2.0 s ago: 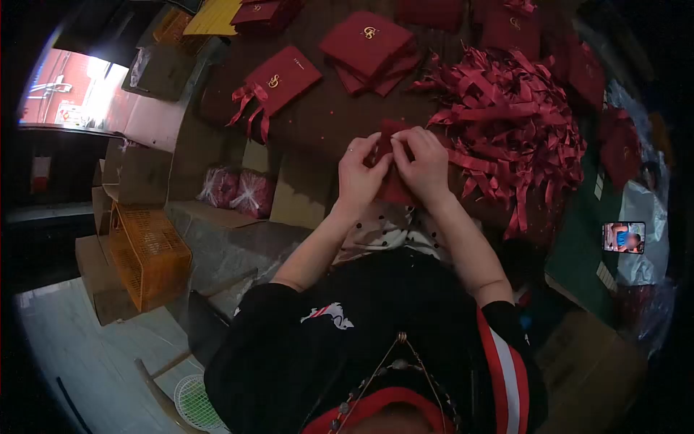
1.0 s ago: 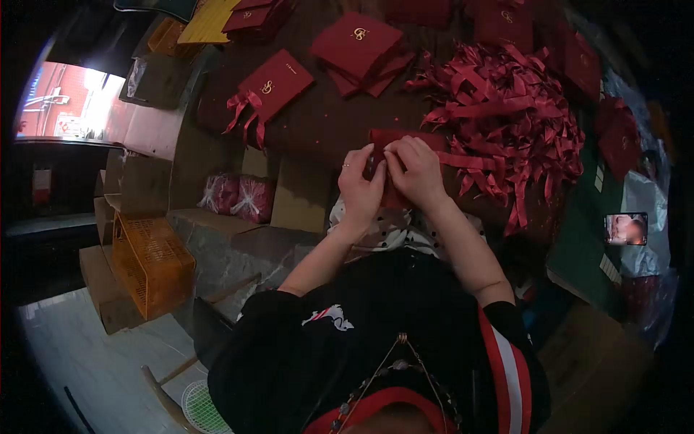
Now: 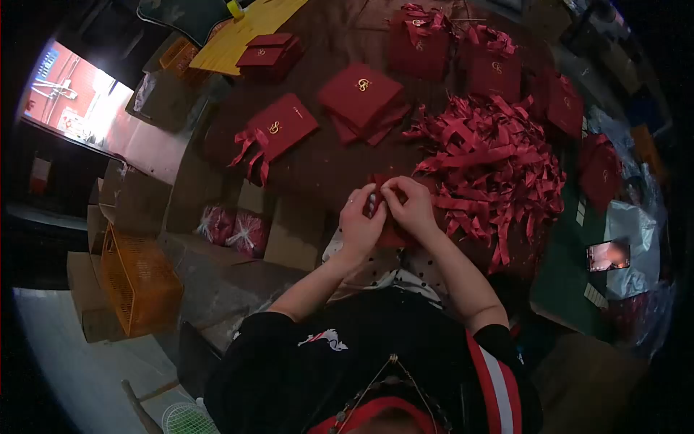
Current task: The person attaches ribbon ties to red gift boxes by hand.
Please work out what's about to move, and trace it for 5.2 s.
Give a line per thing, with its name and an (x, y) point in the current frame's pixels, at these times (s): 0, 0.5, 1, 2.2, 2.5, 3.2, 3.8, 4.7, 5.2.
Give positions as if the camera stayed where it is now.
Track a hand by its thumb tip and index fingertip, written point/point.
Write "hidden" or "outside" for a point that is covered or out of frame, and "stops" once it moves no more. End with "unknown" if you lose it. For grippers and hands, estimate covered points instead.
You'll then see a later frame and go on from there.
red gift bag with gold logo: (390, 212) (400, 207) (394, 206) (400, 201) (400, 201) (399, 196) (397, 193) stops
red satin ribbon: (441, 203) (389, 182) (381, 186) (401, 179) (402, 178) (413, 176) (385, 177) (382, 178) (378, 179)
left hand: (382, 204)/(374, 187) (379, 186)/(385, 179) (363, 180)/(363, 176) (380, 206)/(377, 182) (382, 204)/(378, 180) (380, 196)/(359, 185) (379, 195)/(358, 191) (372, 208)/(365, 195) (372, 212)/(367, 198)
right hand: (385, 188)/(387, 186) (395, 185)/(396, 179) (387, 192)/(389, 175) (458, 186)/(461, 182) (447, 188)/(450, 177) (438, 188)/(440, 178) (410, 192)/(402, 189) (381, 203)/(381, 198) (380, 210)/(379, 202)

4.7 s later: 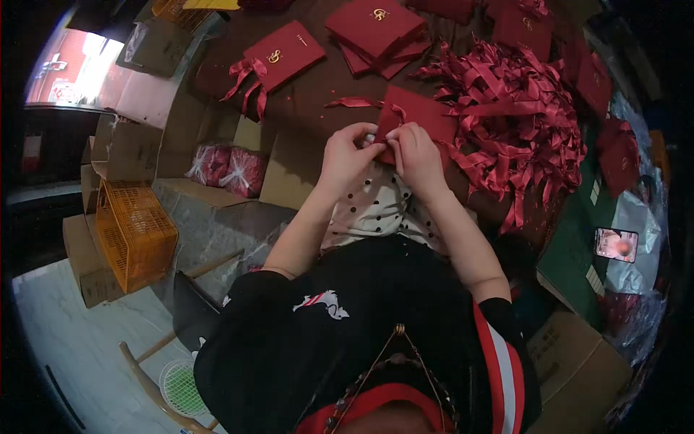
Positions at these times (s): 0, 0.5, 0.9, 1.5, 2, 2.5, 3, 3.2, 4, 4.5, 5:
red gift bag with gold logo: (415, 126) (415, 128) (419, 128) (416, 132) (418, 131) (415, 130) (402, 130) (403, 132) (400, 139) (408, 148) (411, 147)
red satin ribbon: (397, 113) (393, 114) (400, 114) (380, 114) (386, 125) (362, 108) (330, 107) (319, 107) (332, 114) (334, 117) (338, 116)
red satin ribbon: hidden hidden hidden hidden hidden hidden (473, 111) (456, 114) (390, 115) (387, 116) (388, 121)
left hand: (383, 147)/(375, 132) (382, 151)/(377, 135) (381, 150)/(384, 134) (370, 144)/(372, 138) (359, 161)/(370, 127) (371, 155)/(390, 144) (381, 92)/(376, 81) (382, 108)/(359, 93) (385, 133)/(375, 108) (388, 138)/(382, 114) (382, 126)/(383, 116)
right hand: (394, 141)/(395, 136) (392, 149)/(392, 140) (394, 145)/(396, 137) (396, 144)/(400, 128) (412, 153)/(414, 146) (453, 146)/(455, 138) (445, 126)/(447, 117) (419, 126)/(425, 121) (393, 120)/(399, 114) stops

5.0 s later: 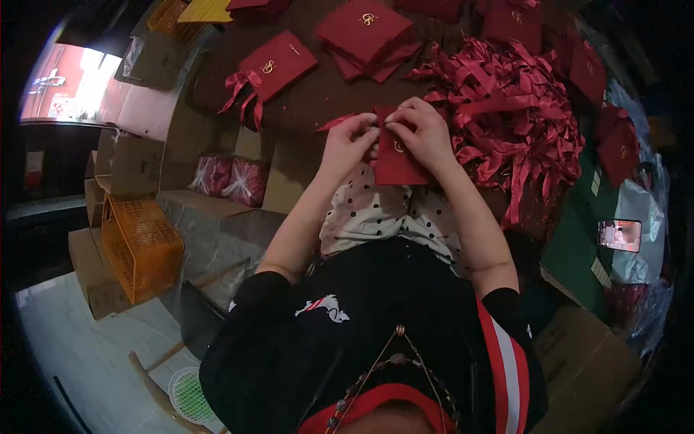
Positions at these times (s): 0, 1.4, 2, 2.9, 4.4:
red gift bag with gold logo: (406, 149) (396, 155) (403, 142) (400, 139) (395, 131)
red satin ribbon: (333, 123) (319, 110) (330, 110) (341, 108) (332, 119)
red satin ribbon: (382, 125) (361, 111) (400, 121) (397, 115) (371, 122)
left hand: (376, 129)/(377, 119) (366, 142)/(356, 116) (384, 145)/(378, 119) (378, 151)/(351, 124) (367, 161)/(365, 144)
right hand: (390, 125)/(392, 119) (394, 137)/(395, 105) (453, 167)/(437, 159) (408, 152)/(408, 146) (377, 160)/(378, 151)

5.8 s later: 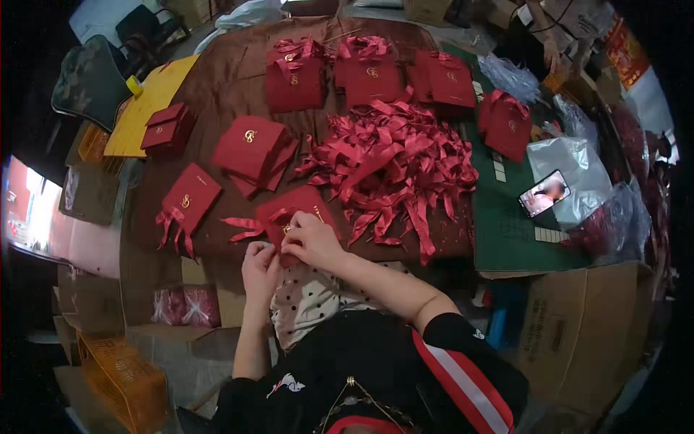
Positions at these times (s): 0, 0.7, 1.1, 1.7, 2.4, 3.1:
red gift bag with gold logo: (297, 220) (297, 218) (293, 236) (187, 192) stops
red gift bag with gold logo: (248, 145) (248, 145) (248, 145) (248, 145) (266, 184) (313, 222)
red satin ribbon: (245, 234) (242, 228) (240, 231) (163, 234) (170, 231) (170, 231)
red satin ribbon: (273, 218) (271, 228) (240, 218) (159, 218) stops
red satin ribbon: hidden hidden hidden hidden (351, 215) (362, 132)
left hand: (275, 255)/(273, 247) (238, 267)/(214, 239) (268, 267)/(278, 252) (217, 203)/(197, 185) (271, 214)/(272, 203) (303, 222)/(285, 200)
right hand: (286, 252)/(289, 246) (295, 248)/(298, 228) (310, 258)/(312, 247) (362, 240)/(367, 235) (358, 242)/(347, 238) (361, 97)/(353, 87)

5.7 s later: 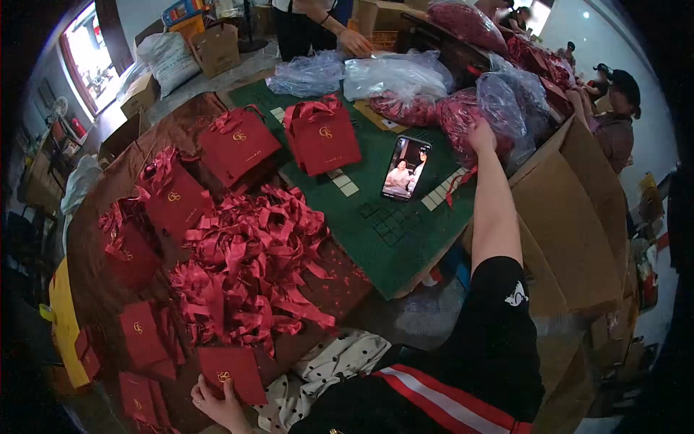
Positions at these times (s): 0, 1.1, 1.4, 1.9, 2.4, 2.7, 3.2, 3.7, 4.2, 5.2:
red gift bag with gold logo: (231, 374) (235, 375) (242, 384) (247, 404) (253, 397) (252, 389) (248, 387) (227, 386) (229, 381) (224, 375)
red satin ribbon: hidden hidden (251, 381) (283, 379) (243, 365) (225, 384) (221, 380) (201, 391) (224, 375) (208, 377)
left hand: (219, 373)/(194, 372) (225, 380)/(206, 385) (229, 395)/(220, 395) (237, 406)/(222, 401) (241, 404)/(223, 396) (231, 396)/(222, 385) (216, 390)/(212, 385) (227, 398)/(210, 391) (234, 395)/(218, 389) (229, 399)/(217, 397)
right hand: (473, 124)/(477, 125) (418, 199)/(418, 190) (255, 377)/(249, 372) (228, 398)/(227, 393) (232, 393)/(230, 389) (230, 384)/(227, 380) (232, 382)/(219, 370) (210, 377)/(197, 364) (284, 374)/(271, 383) (229, 390)/(226, 387)

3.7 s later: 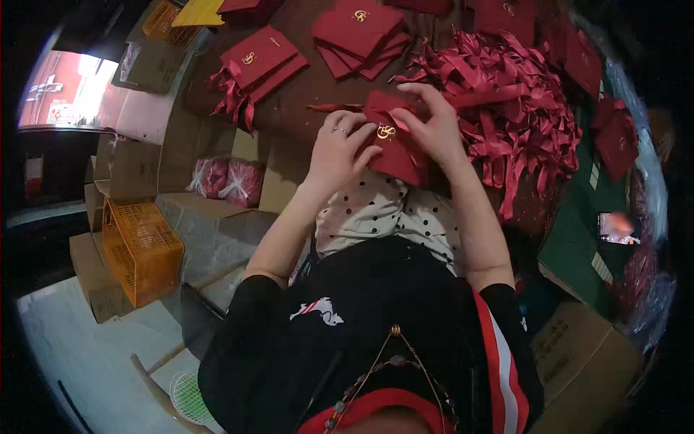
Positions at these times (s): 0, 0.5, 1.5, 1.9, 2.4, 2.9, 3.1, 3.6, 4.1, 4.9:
red satin ribbon: (363, 110) (395, 128) (378, 111) (378, 113) (378, 112) (374, 115) (374, 114) (367, 113) (372, 109) (347, 134)
left hand: (370, 143)/(368, 120) (376, 149)/(372, 128) (362, 146)/(354, 131) (363, 147)/(358, 133) (361, 149)/(360, 131) (355, 156)/(346, 143) (354, 153)/(349, 142) (357, 154)/(356, 138) (355, 145)/(355, 135) (314, 133)/(313, 132)
right hand: (398, 114)/(404, 93) (439, 193)/(422, 184) (378, 141)/(381, 136) (375, 150)/(375, 142) (372, 150)/(375, 142) (368, 148)/(373, 143) (368, 147)/(372, 142) (365, 146)/(370, 142) (367, 143)/(368, 137) (368, 148)/(372, 123)

